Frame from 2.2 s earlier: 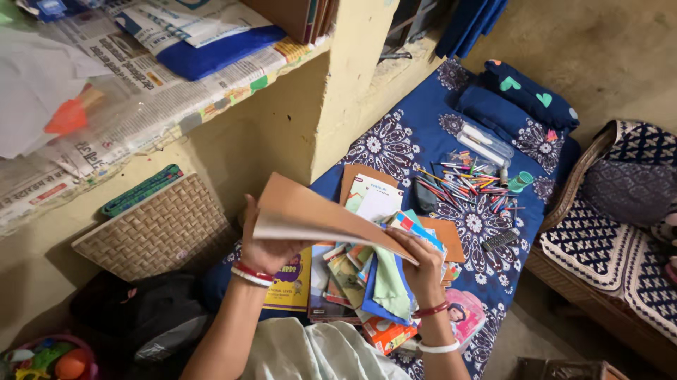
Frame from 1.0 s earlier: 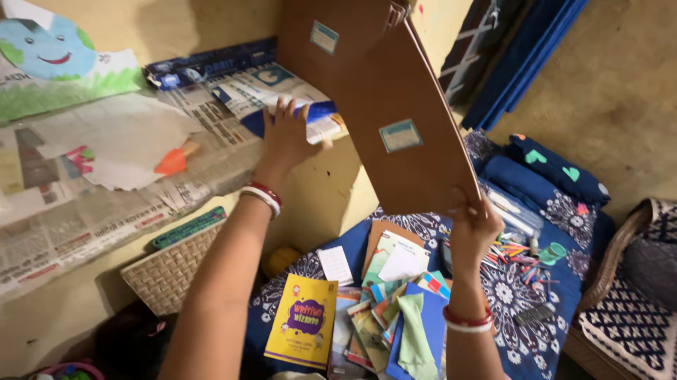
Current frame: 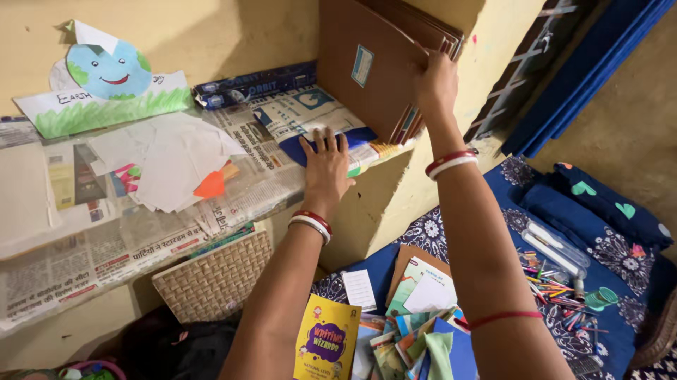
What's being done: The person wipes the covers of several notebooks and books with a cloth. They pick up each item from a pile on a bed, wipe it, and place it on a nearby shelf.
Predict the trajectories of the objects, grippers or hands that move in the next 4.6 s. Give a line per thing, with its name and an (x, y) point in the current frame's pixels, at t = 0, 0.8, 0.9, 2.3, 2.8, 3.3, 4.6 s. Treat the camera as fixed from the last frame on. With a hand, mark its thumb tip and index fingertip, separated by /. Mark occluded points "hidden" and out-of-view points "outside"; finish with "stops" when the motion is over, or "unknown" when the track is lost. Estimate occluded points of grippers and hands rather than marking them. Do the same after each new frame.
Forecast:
brown-covered notebook with label: (370, 65) (374, 69) (374, 68) (373, 70) (374, 69) (376, 69) (368, 83)
left hand: (351, 183)/(341, 133) (348, 180)/(338, 133) (347, 180)/(338, 133) (342, 181)/(338, 133) (345, 179)/(338, 133) (347, 180)/(338, 132) (361, 166)/(344, 136)
right hand: (415, 62)/(420, 46) (401, 129)/(409, 118) (399, 135)/(405, 125) (396, 139)/(402, 129) (389, 141)/(405, 123) (389, 142)/(398, 125) (396, 228)/(395, 212)

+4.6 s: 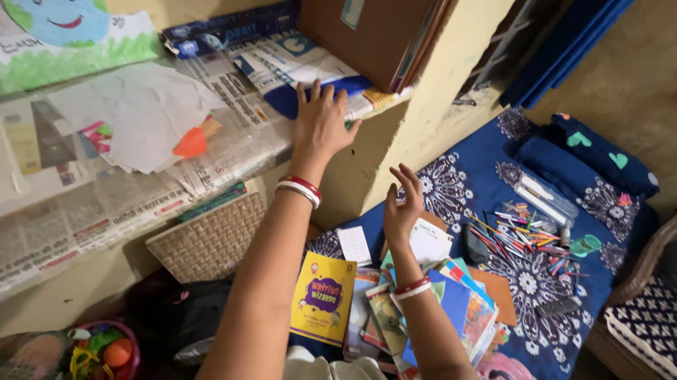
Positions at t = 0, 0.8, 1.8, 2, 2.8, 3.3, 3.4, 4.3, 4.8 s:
glossy brown-covered notebook: (428, 224) (428, 224) (428, 224) (428, 224) (405, 225) (409, 220) (412, 220) (420, 224) (416, 211)
light green cloth: (432, 319) (432, 319) (425, 270) (426, 257) (415, 251) (413, 248) (414, 247) (410, 259) (424, 246)
white and green robotics book: (426, 245) (426, 245) (426, 245) (426, 245) (426, 245) (425, 243) (430, 242) (433, 247) (445, 245)
left hand: (358, 121)/(339, 89) (377, 275)/(380, 270) (391, 261)/(392, 261) (391, 257)/(390, 255) (382, 251)/(378, 251) (393, 244)/(401, 237) (400, 244)/(406, 231) (407, 237)/(406, 241) (400, 223)/(400, 214)
right hand: (394, 186)/(393, 170) (443, 281)/(444, 269) (426, 282)/(433, 272) (423, 272)/(432, 263) (415, 265)/(422, 260) (413, 264)/(420, 259) (414, 263)/(419, 257) (414, 272)/(420, 268) (425, 264)/(433, 256)

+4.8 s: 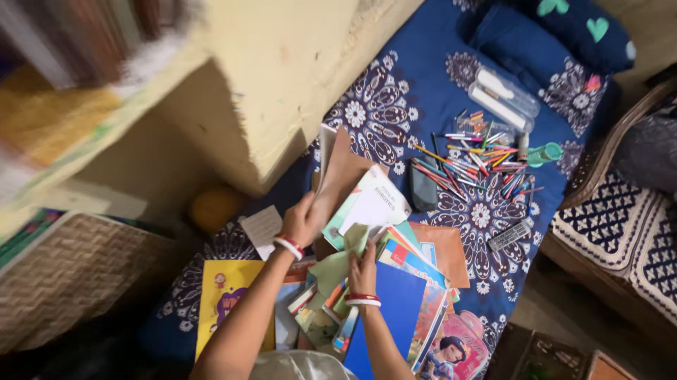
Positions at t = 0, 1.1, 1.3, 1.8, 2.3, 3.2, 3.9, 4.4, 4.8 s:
glossy brown-covered notebook: (336, 182) (291, 337) (288, 337) (283, 279) (277, 301) (298, 373) outside (289, 355) (283, 365)
light green cloth: (338, 264) (324, 370) (353, 368) outside outside outside outside outside outside
left hand: (314, 204)/(313, 189) outside outside outside outside outside outside outside outside
right hand: (354, 252)/(364, 237) (318, 327)/(333, 290) (350, 319)/(368, 286) (337, 349)/(333, 329) outside outside (331, 310)/(340, 282) (374, 309)/(373, 311) outside

